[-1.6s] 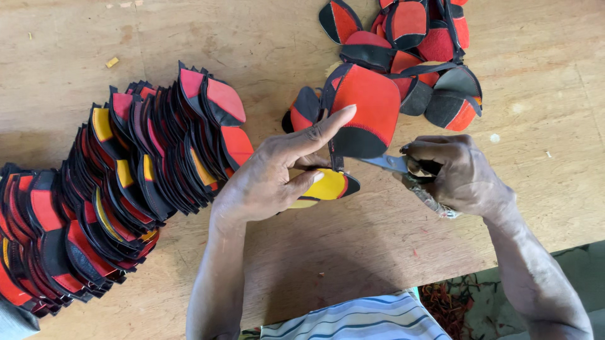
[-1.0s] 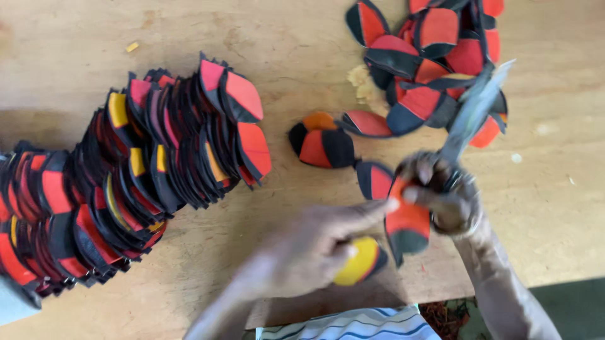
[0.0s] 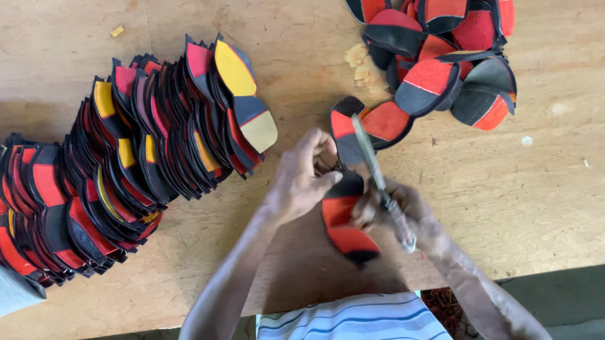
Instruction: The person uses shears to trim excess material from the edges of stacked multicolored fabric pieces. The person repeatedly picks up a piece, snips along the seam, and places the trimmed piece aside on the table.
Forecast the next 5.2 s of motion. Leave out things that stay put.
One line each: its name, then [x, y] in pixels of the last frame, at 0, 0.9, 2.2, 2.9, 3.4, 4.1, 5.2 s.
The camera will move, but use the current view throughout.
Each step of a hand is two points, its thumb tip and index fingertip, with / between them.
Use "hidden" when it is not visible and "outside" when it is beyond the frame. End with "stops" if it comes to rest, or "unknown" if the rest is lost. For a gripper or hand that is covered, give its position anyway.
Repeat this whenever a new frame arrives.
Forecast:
metal shears with wrapped handle: [382, 187] [433, 96] [455, 84] [424, 86] [411, 115] [411, 132] [427, 116]
red and black fabric piece with yellow stripe: [348, 217] [347, 168] [322, 113] [346, 155] [336, 153] [333, 161] [340, 166]
orange, red and black fabric piece: [367, 127] [341, 68] [327, 22] [332, 40] [322, 46] [326, 50] [334, 62]
left hand: [338, 175]/[328, 154] [338, 134]/[339, 71] [333, 110]/[335, 45] [325, 109]/[334, 48] [336, 125]/[331, 46] [335, 129]/[334, 50] [341, 142]/[334, 61]
right hand: [367, 209]/[363, 192] [410, 108]/[448, 106] [403, 121]/[432, 112] [369, 143]/[398, 124] [379, 132]/[397, 124] [430, 147]/[442, 122] [451, 119]/[468, 104]

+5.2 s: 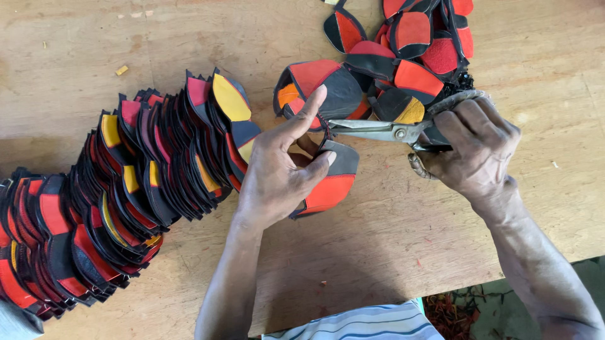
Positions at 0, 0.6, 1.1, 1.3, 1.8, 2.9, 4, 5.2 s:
metal shears with wrapped handle: [405, 133] [409, 135] [401, 147] [397, 150] [461, 99] [390, 185] [397, 160] [407, 153]
red and black fabric piece with yellow stripe: [331, 179] [328, 171] [325, 160] [325, 162] [373, 210] [252, 110] stops
orange, red and black fabric piece: [320, 92] [316, 94] [329, 89] [331, 91] [383, 122] [349, 217] [352, 192] [345, 183]
red and black fabric piece: [357, 108] [357, 108] [357, 108] [357, 108] [357, 108] [357, 108] [365, 96] [355, 90]
left hand: [331, 157]/[319, 90] [324, 156]/[314, 89] [324, 158]/[326, 92] [324, 161]/[329, 92] [372, 210]/[388, 131] [329, 169]/[313, 147] [337, 169]/[341, 104] [327, 168]/[336, 98]
right hand: [425, 135]/[437, 120] [424, 131]/[441, 132] [398, 165]/[427, 154] [396, 165]/[420, 152] [468, 124]/[426, 118] [369, 235]/[373, 221] [421, 170]/[421, 142] [430, 168]/[438, 143]

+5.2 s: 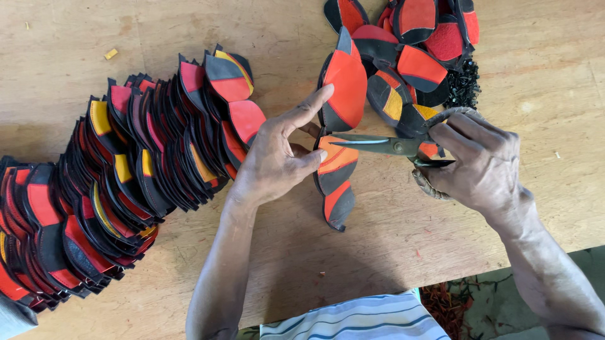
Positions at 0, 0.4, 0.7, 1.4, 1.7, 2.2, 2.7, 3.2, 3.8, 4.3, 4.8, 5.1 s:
metal shears with wrapped handle: [403, 147] [395, 149] [400, 146] [405, 140] [426, 141] [399, 157] [397, 152] [421, 140] [353, 186] [358, 174] [370, 167] [365, 180]
orange, red and black fabric piece: [337, 179] [341, 182] [340, 179] [332, 180] [326, 175] [326, 176] [322, 177] [365, 256] [248, 103] [248, 96] stops
red and black fabric piece: [343, 87] [348, 90] [349, 87] [358, 89] [348, 87] [358, 95] [353, 93] [355, 166] [333, 211] [323, 197] [335, 206] [333, 218]
left hand: [319, 163]/[328, 89] [324, 165]/[335, 92] [321, 162]/[331, 93] [326, 162]/[338, 96] [320, 157]/[330, 88] [320, 164]/[335, 93] [325, 169]/[335, 92] [363, 245]/[353, 169] [203, 53]/[194, 25] [313, 151]/[297, 121] [306, 139]/[314, 147] [328, 160]/[335, 165]
right hand: [426, 164]/[435, 137] [420, 164]/[427, 135] [419, 150]/[430, 137] [422, 137]/[442, 131] [438, 145]/[454, 141] [405, 171]/[413, 154] [409, 164]/[413, 153] [395, 181]/[393, 173] [343, 212]/[346, 196] [344, 196]/[347, 186] [349, 215]/[360, 190] [343, 230]/[353, 202]

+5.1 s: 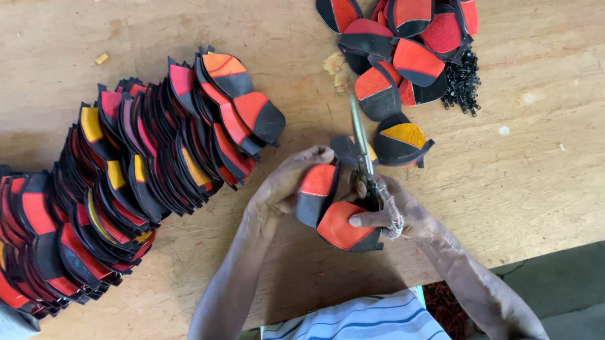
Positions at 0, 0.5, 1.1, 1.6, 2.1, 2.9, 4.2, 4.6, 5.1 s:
metal shears with wrapped handle: [368, 172] [424, 97] [391, 94] [405, 59] [413, 28] [427, 88] [401, 124] [454, 106] [412, 86]
red and black fabric piece: [336, 212] [329, 204] [332, 201] [329, 206] [339, 199] [324, 121] [316, 142] [299, 121] [326, 147]
yellow and black fabric piece: [383, 146] [359, 108] [357, 119] [352, 110] [355, 94] [321, 54] [275, 73] [256, 60] [277, 66]
left hand: [329, 152]/[337, 157] [337, 161]/[314, 141] [333, 169]/[327, 130] [342, 166]/[318, 131] [339, 173]/[353, 125] [345, 131]/[319, 56] [310, 136]/[296, 59] [315, 123]/[297, 56] [327, 122]/[305, 54]
right hand: [346, 223]/[356, 194] [383, 131]/[400, 116] [373, 122]/[380, 105] [361, 103]/[391, 80] [366, 78]/[387, 56] [372, 158]/[387, 109] [423, 133]/[432, 105] [413, 129]/[436, 125] [368, 131]/[380, 112]

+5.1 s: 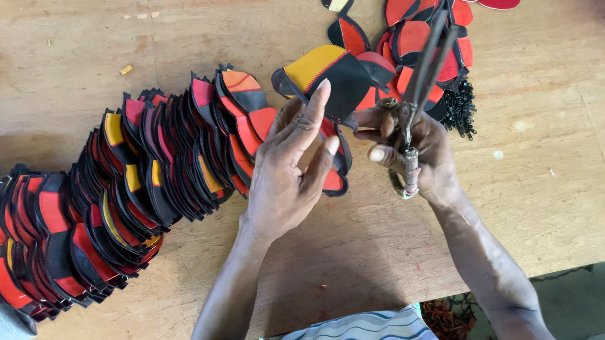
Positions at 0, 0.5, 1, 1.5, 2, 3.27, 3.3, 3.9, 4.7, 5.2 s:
metal shears with wrapped handle: [409, 113] [408, 113] [396, 134] [421, 130] [416, 102] [404, 144] [406, 144] [402, 142] [426, 145] [417, 107]
red and black fabric piece: [335, 161] [335, 170] [336, 138] [323, 156] [331, 155] [335, 155] [335, 155] [340, 161] [335, 151] [320, 139]
yellow and black fabric piece: [323, 80] [318, 81] [321, 82] [309, 83] [328, 86] [316, 83] [317, 84] [326, 92] [319, 80] [321, 78]
left hand: [335, 140]/[322, 81] [336, 149]/[314, 77] [331, 145]/[314, 82] [313, 128]/[306, 86] [332, 154]/[328, 93] [324, 156]/[315, 82] [324, 156]/[316, 82] [331, 160]/[320, 92] [320, 150]/[320, 79] [335, 159]/[315, 84]
right hand: [370, 151]/[381, 134] [367, 145]/[380, 129] [353, 153]/[377, 139] [373, 163]/[399, 153] [372, 129]/[397, 117] [431, 150]/[435, 126] [436, 152]/[439, 128] [431, 148]/[435, 128] [373, 152]/[403, 144] [370, 135]/[386, 120]

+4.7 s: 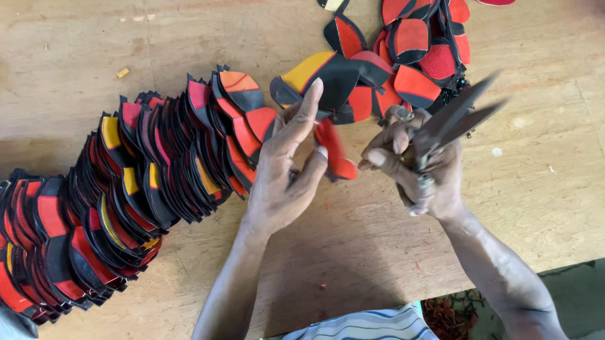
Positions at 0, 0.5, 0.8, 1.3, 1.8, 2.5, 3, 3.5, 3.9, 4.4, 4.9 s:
metal shears with wrapped handle: [423, 146] [414, 109] [412, 121] [409, 86] [399, 86] [425, 127] [449, 129] [409, 151] [469, 101] [452, 130] [407, 152]
red and black fabric piece: [333, 153] [318, 141] [323, 178] [338, 160] [344, 168] [340, 177] [331, 170] [343, 178] [388, 212] [363, 263] [349, 229]
yellow and black fabric piece: [317, 83] [319, 81] [328, 81] [329, 93] [322, 93] [325, 107] [318, 100] [332, 105] [393, 127] [389, 193] [379, 185]
left hand: [318, 152]/[318, 82] [333, 161]/[313, 87] [349, 166]/[321, 88] [335, 158]/[333, 96] [337, 162]/[322, 93] [334, 174]/[328, 103] [326, 168]/[315, 96] [335, 177]/[333, 106] [391, 209]/[414, 156] [365, 244]/[386, 194] [347, 214]/[364, 185]
right hand: [371, 154]/[401, 146] [368, 137]/[383, 122] [361, 155]/[378, 138] [359, 128]/[382, 118] [356, 122]/[377, 116] [465, 137]/[459, 104] [459, 140]/[472, 123] [421, 163]/[424, 136] [438, 147]/[431, 149] [444, 151]/[414, 173] [382, 192]/[398, 172]

